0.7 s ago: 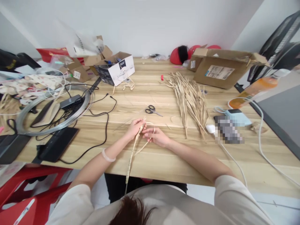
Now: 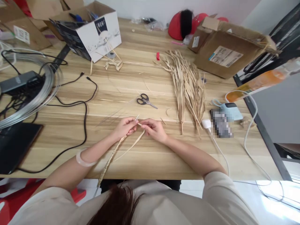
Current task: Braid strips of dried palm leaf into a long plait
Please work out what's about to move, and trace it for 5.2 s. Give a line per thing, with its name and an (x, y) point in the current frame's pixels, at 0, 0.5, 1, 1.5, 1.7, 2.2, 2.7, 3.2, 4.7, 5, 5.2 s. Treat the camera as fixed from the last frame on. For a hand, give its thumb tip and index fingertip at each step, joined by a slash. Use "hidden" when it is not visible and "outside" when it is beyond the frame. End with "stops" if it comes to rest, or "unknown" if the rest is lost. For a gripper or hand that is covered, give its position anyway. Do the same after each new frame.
braided palm leaf plait: (115, 151) (115, 152) (113, 157) (114, 156) (114, 154) (113, 157) (113, 157) (114, 156) (113, 158) stops
right hand: (140, 127)/(140, 124) (140, 127)/(141, 126) (140, 128)/(142, 128) (142, 126)/(144, 131) (142, 126)/(145, 130) (187, 126)/(192, 115) (226, 130)/(227, 124) (229, 131)/(235, 124) unknown

